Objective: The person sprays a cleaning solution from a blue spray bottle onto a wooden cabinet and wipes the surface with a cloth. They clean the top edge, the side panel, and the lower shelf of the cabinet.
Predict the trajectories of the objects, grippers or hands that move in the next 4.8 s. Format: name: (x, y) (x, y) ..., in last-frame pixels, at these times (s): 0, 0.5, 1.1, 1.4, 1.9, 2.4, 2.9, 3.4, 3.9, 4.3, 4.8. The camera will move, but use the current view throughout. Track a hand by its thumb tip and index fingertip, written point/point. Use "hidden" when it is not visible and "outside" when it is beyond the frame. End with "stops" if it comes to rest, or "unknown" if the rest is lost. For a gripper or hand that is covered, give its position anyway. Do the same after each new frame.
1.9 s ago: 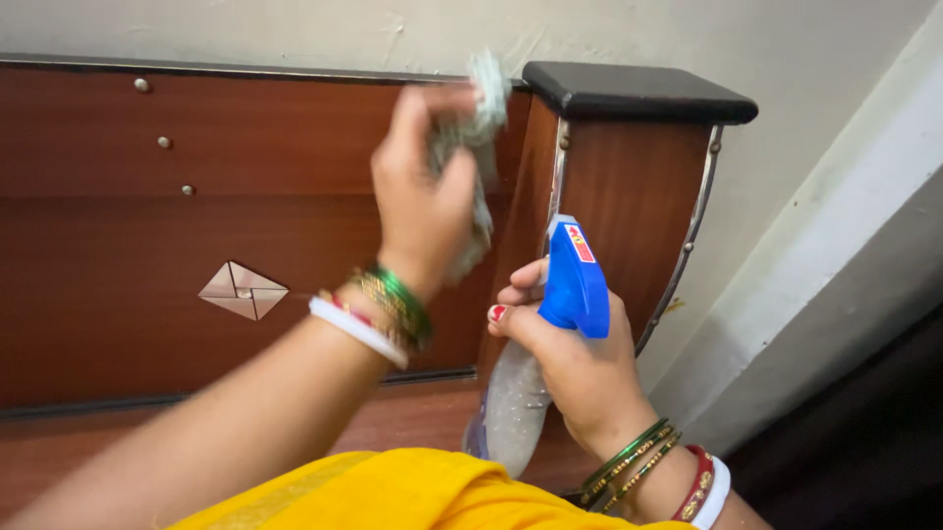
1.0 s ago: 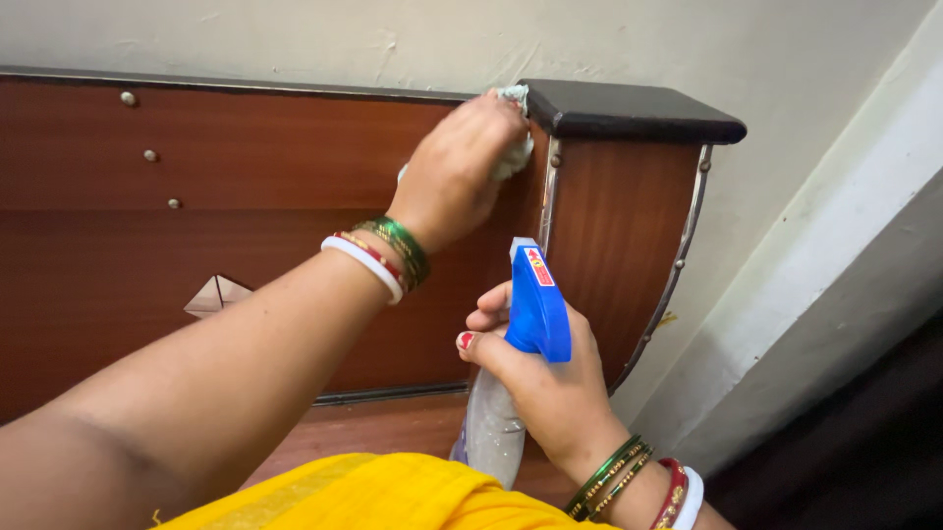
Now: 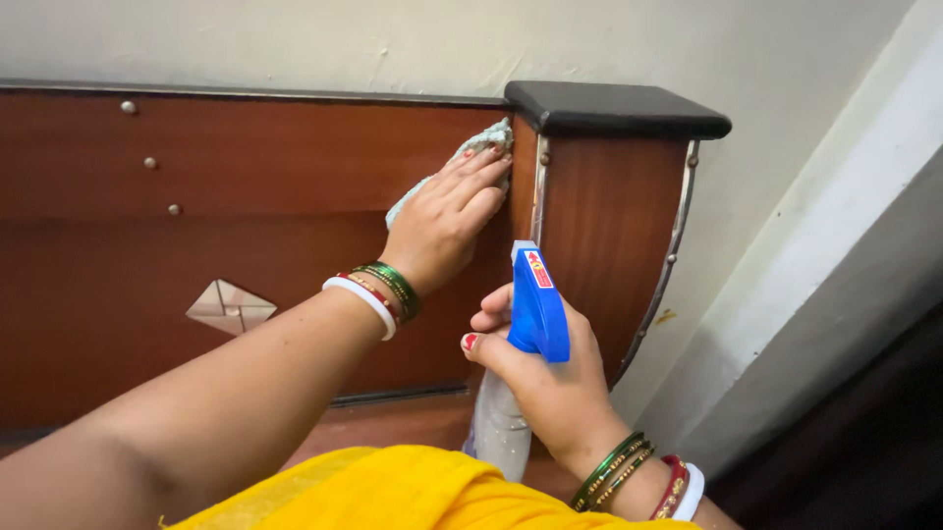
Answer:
spray bottle with blue nozzle: (526, 340) (527, 334) (530, 343) (534, 350) (456, 359) (419, 377) (428, 403) (407, 422) (385, 437) (444, 409) (494, 414)
pale green cloth: (464, 159) (286, 122) (430, 149) (454, 160) (201, 132) (223, 239) (285, 313) (188, 478) (189, 526) (210, 506) (326, 382)
left hand: (484, 210)/(497, 196) (275, 144)/(259, 85) (461, 183)/(456, 134) (465, 208)/(487, 153) (212, 187)/(214, 125) (249, 275)/(235, 218) (287, 350)/(284, 301) (187, 490)/(174, 466) outside/(175, 515) (201, 518)/(196, 497) (288, 366)/(262, 369)
right hand: (473, 339)/(488, 308) (475, 334)/(486, 306) (479, 345)/(493, 316) (483, 349)/(497, 321) (407, 361)/(420, 331) (371, 380)/(386, 349) (385, 422)/(392, 390) (368, 443)/(377, 413) (350, 466)/(356, 434) (407, 420)/(414, 403) (455, 418)/(467, 391)

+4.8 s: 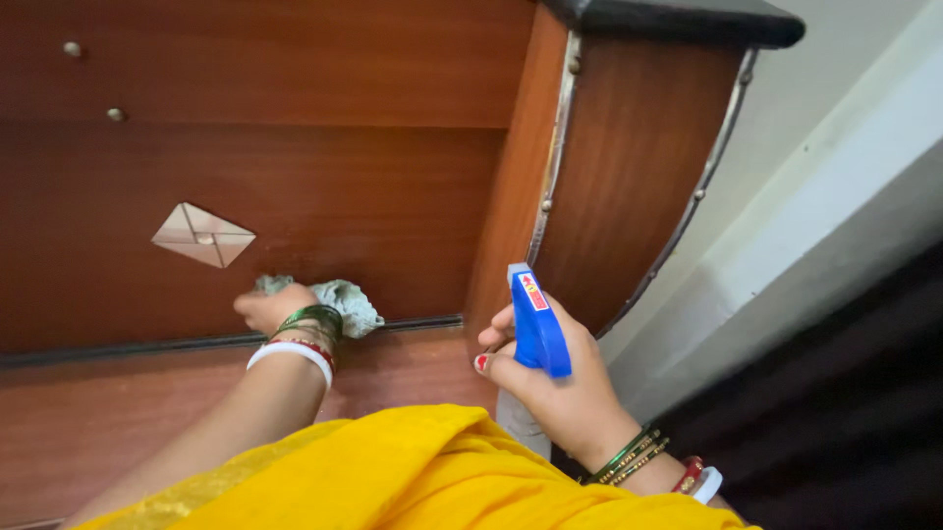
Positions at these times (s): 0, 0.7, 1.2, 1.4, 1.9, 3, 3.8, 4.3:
spray bottle with blue nozzle: (533, 358) (498, 367) (496, 369) (500, 369) (512, 368) (538, 369) (547, 379) (541, 383)
pale green cloth: (332, 302) (326, 306) (305, 293) (322, 288) (448, 214) (386, 148) (421, 253) (446, 163)
left hand: (289, 287)/(260, 290) (291, 283)/(269, 283) (270, 275)/(265, 270) (289, 262)/(281, 261) (438, 242)/(444, 191) (408, 192)/(372, 128) (438, 297)/(470, 257) (455, 192)/(491, 152)
right hand: (488, 363)/(501, 330) (456, 381)/(465, 344) (452, 381)/(462, 346) (460, 384)/(468, 349) (466, 378)/(477, 343) (495, 378)/(504, 343) (508, 387)/(514, 354) (503, 391)/(511, 355)

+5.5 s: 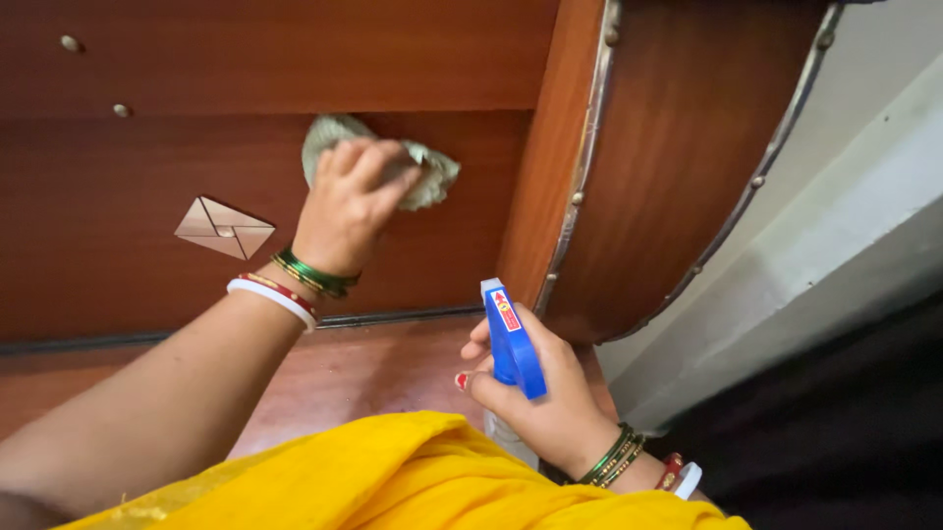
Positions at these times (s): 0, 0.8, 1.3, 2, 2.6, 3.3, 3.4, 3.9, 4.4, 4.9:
spray bottle with blue nozzle: (511, 374) (476, 369) (440, 372) (469, 367) (534, 365) (479, 357) (477, 356) (517, 352) (463, 344) (471, 342)
pale green cloth: (383, 162) (304, 149) (311, 270) (271, 265) (448, 233) (266, 253) (285, 245) (445, 200) (344, 200) (243, 178)
left hand: (394, 201)/(422, 165) (308, 188)/(329, 158) (306, 306)/(339, 269) (291, 268)/(234, 268) (462, 244)/(435, 215) (256, 255)/(241, 256) (274, 242)/(252, 242) (444, 202)/(433, 187) (323, 197)/(315, 174) (248, 182)/(213, 161)
right hand: (465, 381)/(477, 342) (434, 378)/(444, 341) (396, 382)/(406, 338) (426, 376)/(436, 338) (492, 367)/(505, 333) (439, 361)/(446, 330) (436, 362)/(446, 326) (473, 356)/(486, 321) (417, 353)/(428, 318) (423, 352)/(434, 315)

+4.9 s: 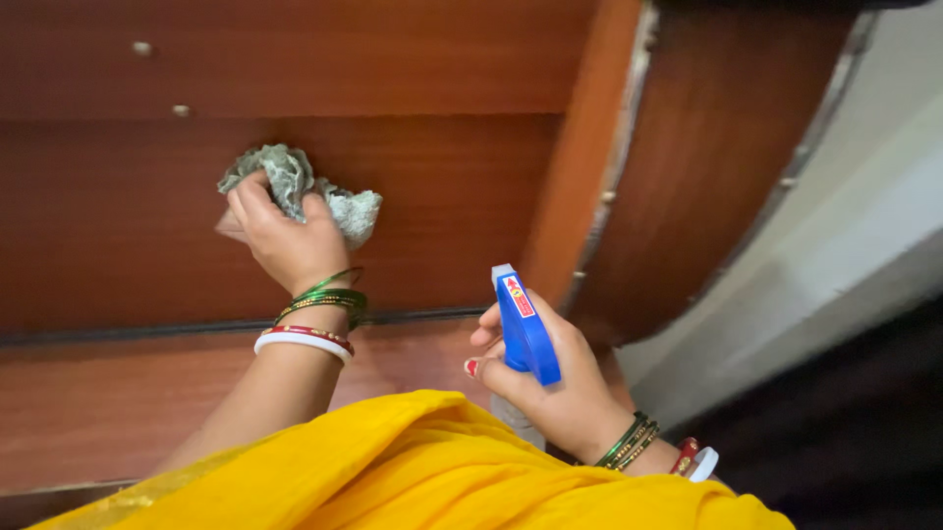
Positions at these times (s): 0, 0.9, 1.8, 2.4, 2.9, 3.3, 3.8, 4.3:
spray bottle with blue nozzle: (523, 359) (560, 376) (501, 366) (582, 384) (585, 394) (575, 402) (506, 394) (499, 444)
pale green cloth: (302, 191) (518, 154) (293, 167) (489, 173) (485, 282) (476, 305) (263, 329) (258, 331)
left hand: (306, 195)/(276, 176) (505, 212)/(526, 138) (309, 221)/(278, 150) (493, 223)/(512, 157) (483, 310)/(508, 286) (479, 334)/(497, 314) (270, 356)/(286, 326) (279, 364)/(262, 327)
right hand: (475, 368)/(486, 331) (513, 383)/(527, 345) (457, 378)/(464, 340) (539, 386)/(549, 344) (542, 394)/(552, 351) (533, 404)/(541, 361) (465, 403)/(472, 370) (489, 462)/(509, 455)

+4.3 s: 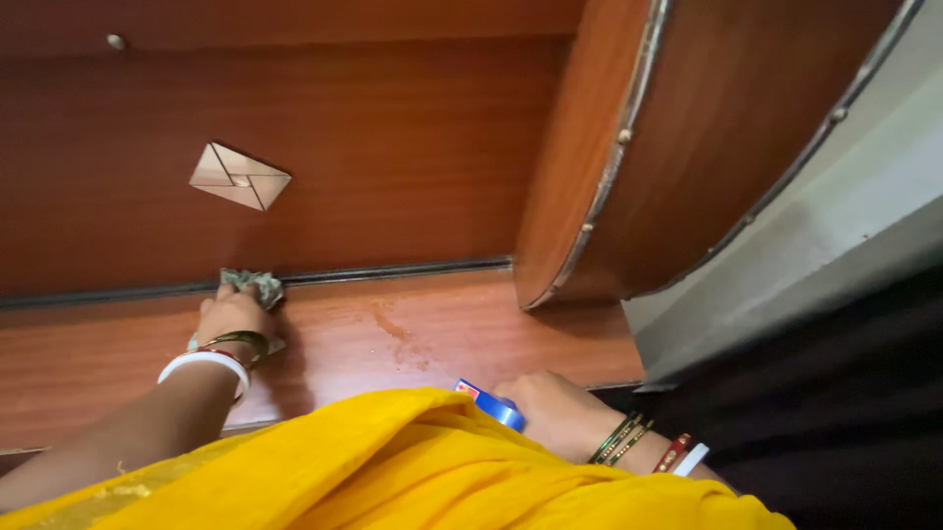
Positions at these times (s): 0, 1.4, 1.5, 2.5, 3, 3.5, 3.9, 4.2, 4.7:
spray bottle with blue nozzle: (498, 412) (711, 419) (706, 416) (544, 371) (570, 377) (544, 367) (487, 359) (426, 364) (380, 368)
pale green cloth: (252, 294) (621, 316) (620, 314) (345, 289) (462, 257) (468, 357) (425, 276) (349, 278) (154, 282)
left hand: (274, 328)/(256, 289) (641, 358)/(647, 326) (641, 351)/(647, 320) (365, 305)/(351, 292) (473, 286)/(471, 258) (492, 401)/(505, 366) (426, 313)/(448, 273) (346, 303)/(368, 269) (165, 308)/(167, 271)
right hand: (488, 429)/(508, 422) (695, 444)/(697, 416) (689, 441)/(694, 413) (519, 400)/(529, 364) (551, 401)/(555, 367) (521, 396)/(527, 361) (465, 388)/(474, 354) (397, 396)/(410, 360) (351, 407)/(367, 368)

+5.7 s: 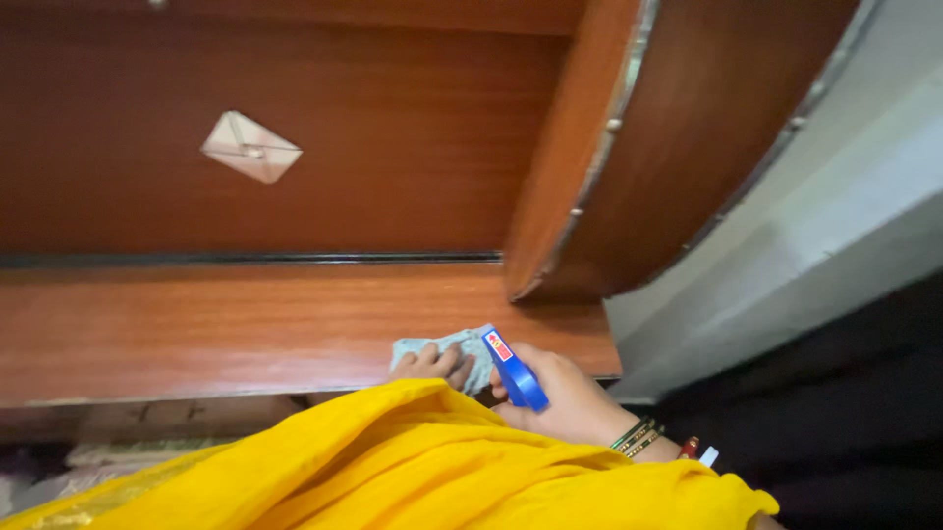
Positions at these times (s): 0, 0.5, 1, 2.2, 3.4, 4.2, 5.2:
spray bottle with blue nozzle: (519, 383) (426, 373) (429, 369) (425, 374) (543, 388) (617, 393) (576, 409)
pale green cloth: (445, 356) (155, 334) (187, 341) (226, 282) (436, 255) (535, 316) (498, 348)
left hand: (458, 395)/(471, 355) (159, 371)/(167, 325) (214, 360)/(207, 323) (231, 307)/(244, 267) (457, 276)/(462, 255) (550, 355)/(564, 315) (495, 393)/(518, 355)
right hand: (502, 414)/(503, 380) (406, 407)/(407, 372) (412, 402)/(413, 369) (405, 407)/(404, 365) (520, 416)/(526, 378) (595, 414)/(599, 379) (554, 436)/(555, 394)

